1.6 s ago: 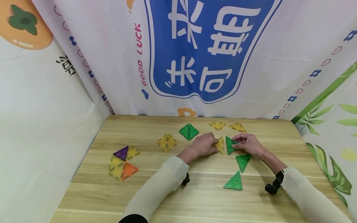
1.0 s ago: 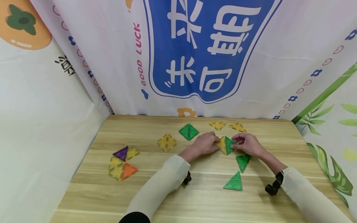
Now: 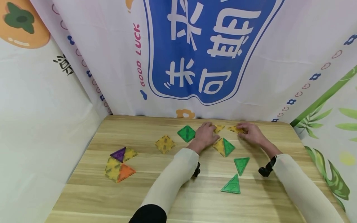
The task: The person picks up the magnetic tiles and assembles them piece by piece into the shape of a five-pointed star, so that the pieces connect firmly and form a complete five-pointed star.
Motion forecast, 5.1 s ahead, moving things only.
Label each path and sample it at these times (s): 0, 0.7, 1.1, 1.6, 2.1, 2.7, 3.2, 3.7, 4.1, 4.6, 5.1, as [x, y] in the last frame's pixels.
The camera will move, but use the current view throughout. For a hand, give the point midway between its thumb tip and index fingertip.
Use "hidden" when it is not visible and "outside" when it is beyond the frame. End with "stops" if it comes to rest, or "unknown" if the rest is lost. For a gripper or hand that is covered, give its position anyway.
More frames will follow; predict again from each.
yellow triangular magnetic tile: [218, 128] [216, 131] [215, 131] [212, 131] stops
yellow triangular magnetic tile: [236, 129] [235, 129] [235, 129] [233, 128] [225, 128] [217, 128] stops
left hand: [212, 131] [209, 132] [208, 131] [205, 130] [205, 130] [204, 130] [204, 129] [208, 134] [217, 160] [224, 184] [225, 186]
right hand: [232, 131] [231, 130] [231, 129] [230, 125] [222, 124] [216, 126] [214, 127] [220, 131] [229, 148] [233, 162] [233, 163]

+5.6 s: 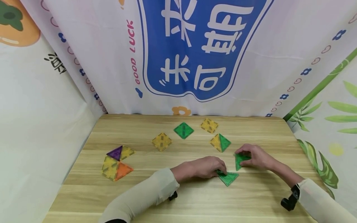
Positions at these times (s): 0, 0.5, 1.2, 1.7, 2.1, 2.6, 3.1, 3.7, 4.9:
green triangular magnetic tile: [240, 160] [242, 163] [243, 164] [243, 164] [243, 166] [239, 169] [237, 172] [233, 172] [232, 170]
left hand: [218, 175] [216, 172] [219, 179] [219, 176] [217, 172] [218, 169] [218, 169] [218, 169] [180, 154]
right hand: [232, 158] [234, 160] [235, 159] [236, 160] [236, 162] [235, 165] [232, 168] [230, 169] [198, 181]

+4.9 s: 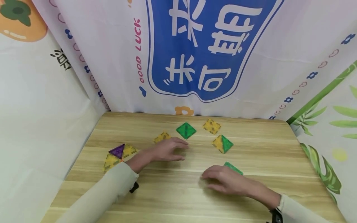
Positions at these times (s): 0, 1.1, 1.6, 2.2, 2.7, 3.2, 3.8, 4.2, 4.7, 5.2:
purple, orange and yellow magnetic tile assembly: [119, 158] [119, 158] [120, 160] [121, 162] [133, 172] [155, 179] [183, 173] [190, 166] stops
left hand: [182, 154] [120, 150] [120, 154] [122, 157] [132, 166] [151, 170] [169, 169] [176, 164] [176, 162] [176, 165]
right hand: [199, 182] [132, 196] [119, 192] [121, 191] [137, 202] [161, 201] [187, 178] [193, 168] [194, 163] [192, 165]

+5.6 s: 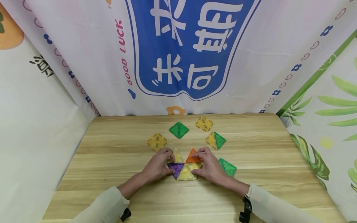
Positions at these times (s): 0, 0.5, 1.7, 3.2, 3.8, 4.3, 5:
left hand: [169, 168] [171, 167] [172, 163] [178, 165] [173, 161] [149, 141] [148, 141]
right hand: [186, 164] [186, 165] [188, 162] [184, 162] [181, 156] [167, 143] [160, 141]

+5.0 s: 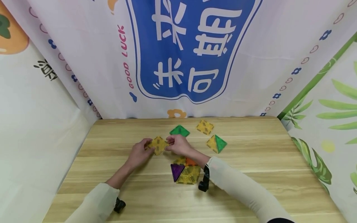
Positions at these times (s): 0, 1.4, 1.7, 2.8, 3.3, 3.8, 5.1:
yellow diamond-shaped magnetic tile pair: [158, 145] [162, 149] [164, 149] [178, 153] [178, 154] [179, 156] [169, 169]
left hand: [149, 143] [151, 146] [152, 147] [168, 153] [169, 156] [175, 154] [168, 153]
right hand: [161, 144] [163, 145] [164, 145] [179, 149] [178, 151] [184, 164] [184, 150]

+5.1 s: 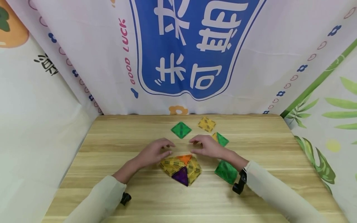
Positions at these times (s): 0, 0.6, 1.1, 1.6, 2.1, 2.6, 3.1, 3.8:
green diamond-shaped magnetic tile pair: [181, 130] [181, 130] [181, 130] [181, 131] [181, 136] [183, 143] [185, 151] [184, 153]
left hand: [169, 150] [167, 129] [171, 129] [171, 130] [172, 134] [173, 141] [174, 148] [173, 152]
right hand: [185, 147] [183, 129] [178, 131] [178, 133] [179, 136] [180, 143] [182, 151] [182, 152]

